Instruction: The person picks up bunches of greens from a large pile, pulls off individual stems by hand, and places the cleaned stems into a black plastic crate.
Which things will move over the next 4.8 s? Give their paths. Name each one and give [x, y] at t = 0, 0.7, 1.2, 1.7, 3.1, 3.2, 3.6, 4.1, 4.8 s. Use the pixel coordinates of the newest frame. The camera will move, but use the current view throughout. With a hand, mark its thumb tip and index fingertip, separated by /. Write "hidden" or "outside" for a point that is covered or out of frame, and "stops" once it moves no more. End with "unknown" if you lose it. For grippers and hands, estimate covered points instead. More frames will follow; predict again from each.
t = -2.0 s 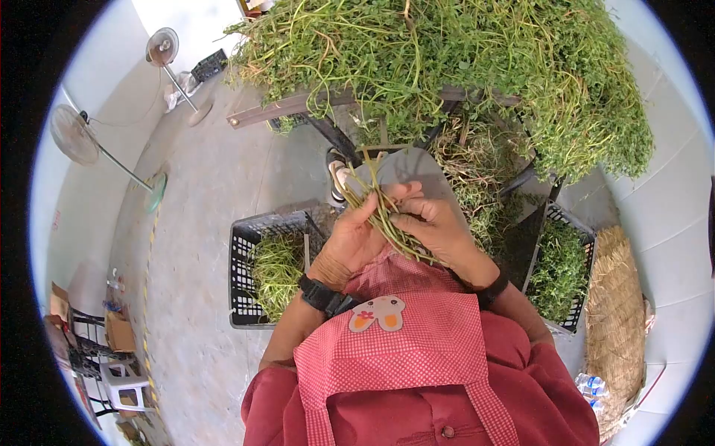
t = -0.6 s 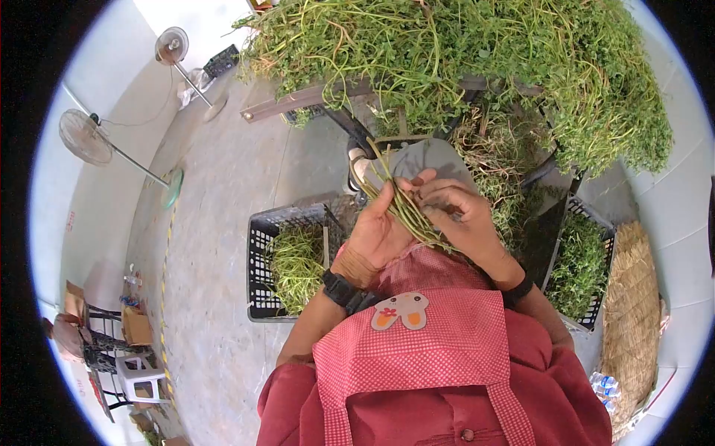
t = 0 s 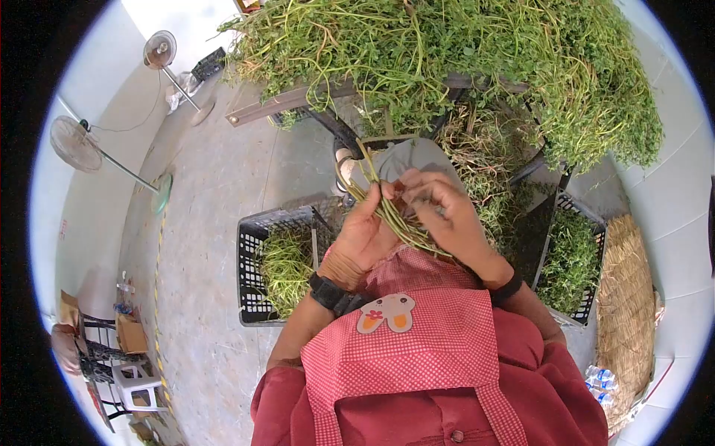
bundle of bare green stems: [393, 216] [394, 207] [384, 202] [341, 195] [242, 199] [246, 211] hidden hidden hidden
left hand: [369, 185]/[387, 194] [379, 183]/[400, 191] [352, 176]/[369, 179] [309, 178]/[320, 178] [252, 197]/[261, 208] [259, 212]/[252, 212] [292, 207]/[292, 204] unknown
right hand: [416, 206]/[413, 195] [412, 212]/[407, 217] [422, 205]/[417, 224] [437, 196]/[430, 201] [475, 174]/[484, 173] [484, 153]/[490, 151] [441, 84]/[446, 80] [433, 70]/[435, 78] [408, 2]/[420, 9]

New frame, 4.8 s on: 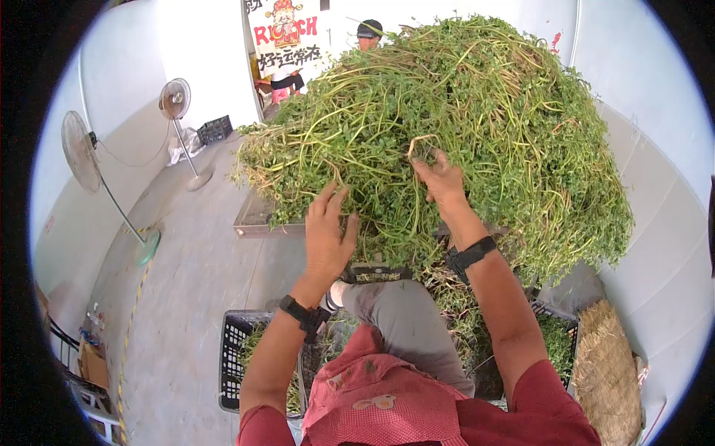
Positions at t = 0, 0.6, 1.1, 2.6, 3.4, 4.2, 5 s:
bunch of leafy greens: [411, 167] [422, 190] [469, 199] [519, 300] [488, 380] [468, 385] [435, 386]
left hand: [352, 215]/[347, 190] [380, 200]/[377, 165] [382, 210]/[375, 174] [381, 240]/[383, 211] [360, 352]/[371, 329] [379, 354]/[381, 346] [328, 303]/[339, 301]
right hand: [414, 158]/[422, 159] [448, 187]/[447, 194] [523, 197]/[517, 198] [589, 255]/[571, 254] [470, 343]/[470, 348] [459, 320]/[451, 317] [414, 336]/[405, 319]

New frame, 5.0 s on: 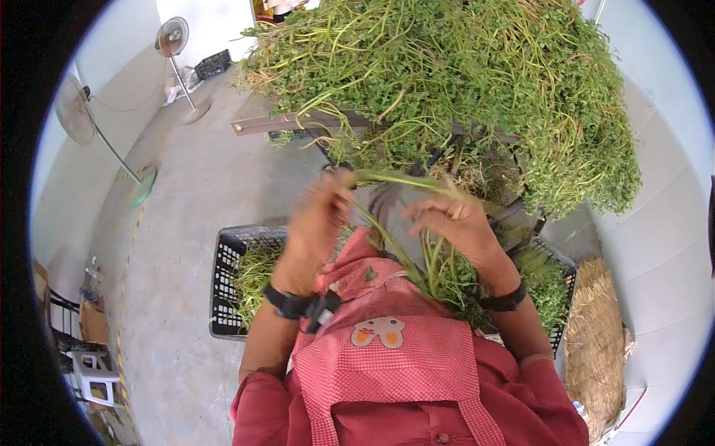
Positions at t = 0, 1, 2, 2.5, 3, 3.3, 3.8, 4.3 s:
bunch of leafy greens: [449, 271] [410, 280] [436, 276] stops
small sprig of green stems: [385, 181] [342, 142] [426, 145] [423, 163] [425, 171] [408, 202] [425, 191] [423, 183]
left hand: [328, 178]/[341, 177] [313, 112]/[318, 92] [406, 171]/[402, 150] [413, 183]/[417, 182] [423, 181]/[424, 185] [390, 167]/[386, 175] [439, 199]/[431, 203] [406, 174]/[401, 180]
right hand: [425, 210]/[414, 195] [384, 278]/[386, 252] [424, 148]/[417, 153] [438, 150]/[426, 150] [433, 167]/[431, 162] [427, 203]/[433, 188] [456, 154]/[446, 161] [438, 189]/[436, 179]

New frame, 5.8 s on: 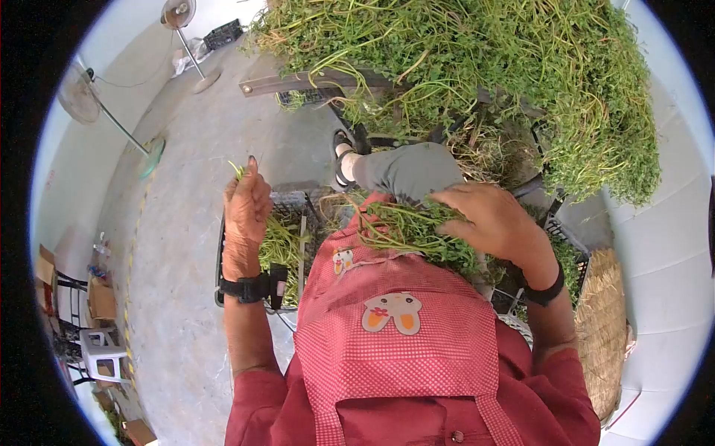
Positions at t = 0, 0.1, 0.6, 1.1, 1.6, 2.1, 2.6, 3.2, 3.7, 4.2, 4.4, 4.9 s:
bunch of leafy greens: [416, 230] [416, 230] [416, 230] [440, 205] [440, 170] [435, 179] [406, 206] [423, 195] [430, 213] [428, 224] [430, 229] [436, 231]
small sprig of green stems: [240, 174] [247, 176] [284, 188] [298, 179] [340, 150] hidden hidden hidden hidden hidden hidden hidden
left hand: [249, 161]/[250, 185] [257, 165]/[259, 192] [292, 179]/[295, 206] [311, 171]/[317, 198] [369, 143]/[382, 150] [415, 155]/[415, 157] [401, 145]/[393, 159] [419, 155]/[417, 164] [435, 174]/[434, 173] [437, 163]/[450, 176] [432, 181]/[424, 174] [440, 192]/[430, 195]
right hand: [445, 228]/[441, 200] [425, 221]/[419, 193] [406, 190]/[401, 171] [400, 147]/[403, 144] [457, 90]/[445, 89] [435, 105]/[428, 108] [403, 164]/[412, 155] [447, 133]/[443, 133] [443, 126]/[441, 133] [446, 129]/[435, 132] [439, 139]/[428, 132] [442, 152]/[430, 133]

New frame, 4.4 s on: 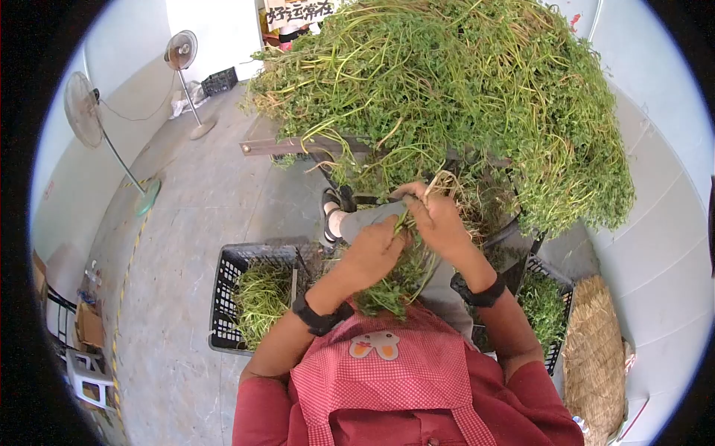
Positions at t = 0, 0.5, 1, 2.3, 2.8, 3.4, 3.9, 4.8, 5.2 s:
bunch of leafy greens: [400, 273] [402, 275] [414, 278] [411, 274] [409, 280] [411, 275] [410, 278] [404, 281] [365, 261]
left hand: [404, 235]/[399, 229] [411, 244]/[404, 247] [411, 278]/[415, 271] [414, 244]/[422, 250] [394, 225]/[394, 244] [414, 234]/[421, 242] [416, 244]/[420, 254] [413, 251]/[410, 260] [348, 196]/[350, 217]
right hand: [408, 200]/[400, 194] [410, 211]/[400, 196] [440, 185]/[428, 185] [492, 179]/[468, 215] [519, 173]/[497, 211] [511, 169]/[495, 201] [510, 175]/[493, 212] [511, 174]/[488, 205] [475, 167]/[446, 171]

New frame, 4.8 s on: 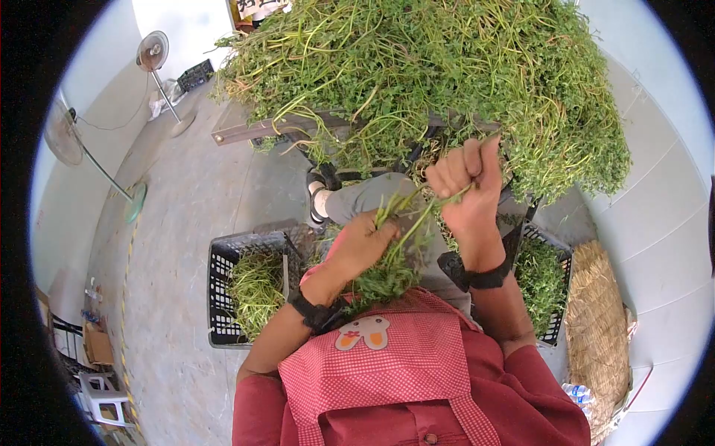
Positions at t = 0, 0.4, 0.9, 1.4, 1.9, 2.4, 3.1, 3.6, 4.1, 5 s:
bunch of leafy greens: [391, 262] [345, 245] [389, 251] [382, 252] [391, 248] [383, 253] [368, 218] [393, 245] [406, 252] [407, 254]
left hand: [399, 228]/[397, 238] [321, 175]/[327, 198] [405, 215]/[402, 223] [388, 200]/[391, 210] [397, 201]/[403, 202] [398, 212]/[400, 215] [311, 158]/[327, 163] [359, 187]/[378, 195] [391, 217]/[396, 210] [408, 228]/[409, 211]
right hand: [501, 137]/[477, 173] [459, 132]/[427, 138] [442, 141]/[415, 153] [450, 155]/[406, 149] [457, 151]/[421, 138] [456, 166]/[411, 158] [500, 151]/[508, 139] [392, 225]/[395, 207] [410, 226]/[410, 218] [416, 221]/[419, 217]

